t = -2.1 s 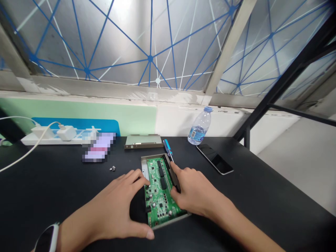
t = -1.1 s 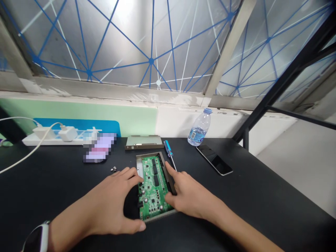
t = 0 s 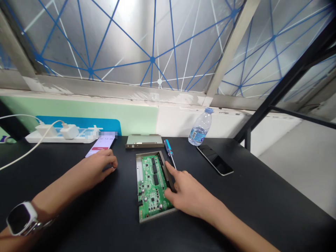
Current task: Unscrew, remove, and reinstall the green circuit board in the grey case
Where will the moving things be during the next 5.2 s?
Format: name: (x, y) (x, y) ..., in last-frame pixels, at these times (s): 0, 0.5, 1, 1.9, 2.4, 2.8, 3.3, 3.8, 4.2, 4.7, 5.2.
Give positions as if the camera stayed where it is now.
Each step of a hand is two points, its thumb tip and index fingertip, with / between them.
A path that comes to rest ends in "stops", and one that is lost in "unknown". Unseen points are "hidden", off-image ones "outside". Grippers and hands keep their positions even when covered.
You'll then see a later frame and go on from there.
blue-handled screwdriver: (171, 155) (171, 155) (172, 158) (188, 151) (191, 154) (192, 155) (192, 155) (193, 156) (195, 154) (167, 112) (147, 124)
small screw: hidden hidden hidden hidden (144, 162) (143, 162) (143, 163) (143, 163) (146, 164) (144, 152) hidden
left hand: (114, 167)/(115, 169) (123, 168)/(124, 171) (146, 166)/(144, 168) (142, 160)/(141, 166) (144, 162)/(143, 170) (144, 162)/(143, 171) (145, 161)/(142, 170) (145, 162)/(142, 171) (146, 164)/(145, 171) (146, 154)/(147, 155) (142, 154)/(145, 157)
right hand: (169, 190)/(167, 161) (165, 180)/(167, 159) (173, 166)/(177, 168) (175, 155)/(178, 155) (174, 158)/(178, 157) (173, 159)/(178, 158) (172, 159)/(178, 159) (172, 160)/(178, 160) (173, 158)/(180, 158) (151, 128)/(155, 128) (141, 134)/(142, 140)

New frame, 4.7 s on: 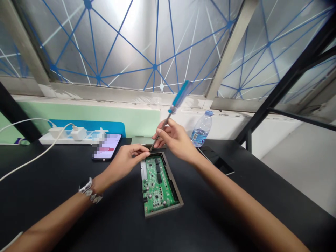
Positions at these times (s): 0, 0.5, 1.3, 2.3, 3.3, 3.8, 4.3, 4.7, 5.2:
blue-handled screwdriver: (170, 115) (151, 127) (149, 129) (150, 129) (145, 130) (146, 129) (146, 128) (147, 129) (144, 129)
left hand: (151, 154)/(152, 156) (147, 155)/(149, 157) (145, 155)/(148, 157) (150, 152)/(150, 153) (148, 151)/(152, 152) (151, 148)/(149, 150) (148, 148)/(150, 155) (151, 149)/(149, 148) (148, 149)/(151, 151)
right hand: (156, 130)/(160, 130) (146, 136)/(147, 142) (144, 139)/(146, 144) (143, 141)/(149, 147) (142, 141)/(143, 142) (141, 139)/(149, 140) (144, 138)/(140, 133) (143, 138)/(147, 138) (143, 139)/(141, 136)

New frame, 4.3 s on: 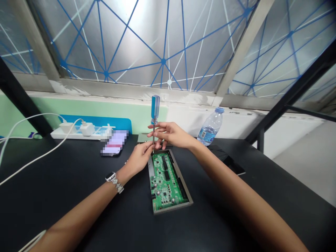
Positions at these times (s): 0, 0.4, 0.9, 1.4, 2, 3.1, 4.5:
grey case with green circuit board: (167, 181) (167, 181) (167, 181) (167, 181) (167, 181) (167, 181) (160, 184)
left hand: (156, 145)/(157, 152) (159, 146)/(157, 145) (156, 145)/(159, 148) (156, 145)/(161, 142) (156, 146)/(160, 145) (154, 146)/(159, 146) (148, 151)/(154, 154)
right hand: (153, 134)/(148, 129) (152, 134)/(156, 135) (151, 135)/(149, 133) (151, 131)/(153, 124) (153, 124)/(161, 125) stops

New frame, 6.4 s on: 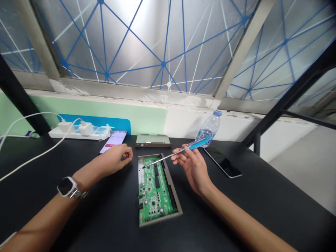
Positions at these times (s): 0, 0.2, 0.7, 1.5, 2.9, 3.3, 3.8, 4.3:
blue-handled screwdriver: (181, 151) (182, 155) (187, 153) (189, 153) (181, 115) (166, 128) stops
small screw: hidden hidden (147, 155) (149, 154) (161, 152) (160, 154) (161, 155) hidden
left hand: (131, 159)/(131, 161) (142, 154)/(141, 158) (144, 152)/(143, 158) (147, 152)/(144, 158) (162, 152)/(161, 157) (161, 154)/(161, 156) (161, 155)/(161, 159) (165, 153)/(161, 152)
right hand: (185, 147)/(186, 148) (183, 149)/(188, 152) (185, 149)/(192, 151) (187, 149)/(193, 151) (177, 117)/(180, 124) (162, 133)/(165, 137) (162, 134)/(166, 139) (160, 135)/(167, 139)

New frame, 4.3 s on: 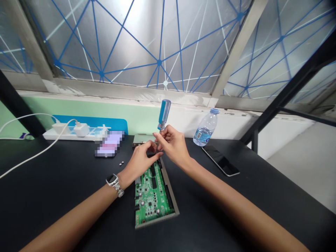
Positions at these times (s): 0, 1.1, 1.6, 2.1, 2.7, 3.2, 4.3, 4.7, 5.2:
blue-handled screwdriver: (161, 130) (160, 130) (159, 129) (160, 129) (158, 131) (159, 131) (160, 130) (160, 130) (167, 126)
left hand: (161, 152)/(157, 152) (160, 153)/(163, 152) (161, 150)/(160, 151) (161, 151)/(163, 152) (160, 151)/(163, 153) (160, 151)/(163, 152) (160, 152)/(159, 150) (159, 151)/(162, 152) (151, 151)/(154, 151)
right hand: (155, 134)/(162, 138) (156, 141)/(153, 143) (153, 140)/(156, 141) (156, 139)/(152, 138) (151, 141)/(160, 145) (154, 138)/(152, 139) (155, 142)/(160, 143) (155, 141)/(153, 140) (159, 134)/(160, 137)

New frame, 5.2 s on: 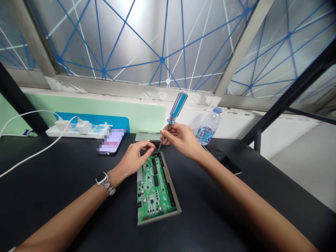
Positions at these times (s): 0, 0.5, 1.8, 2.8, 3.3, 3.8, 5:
grey case with green circuit board: (156, 188) (156, 187) (156, 188) (156, 188) (156, 188) (155, 190) (153, 200)
blue-handled screwdriver: (170, 124) (169, 125) (164, 127) (165, 127) (172, 121) (198, 139) (190, 149)
small screw: (158, 154) (158, 155) hidden hidden (158, 155) (177, 170) (172, 179)
left hand: (153, 149)/(156, 149) (144, 163)/(152, 153) (161, 150)/(160, 150) (164, 149)/(163, 149) (157, 152)/(162, 149) (168, 191)/(174, 166) (164, 166)/(161, 164)
right hand: (161, 132)/(162, 135) (162, 131)/(163, 136) (155, 137)/(161, 143) (157, 137)/(165, 140) (163, 128)/(163, 134) (194, 134)/(193, 140) (187, 143)/(186, 149)

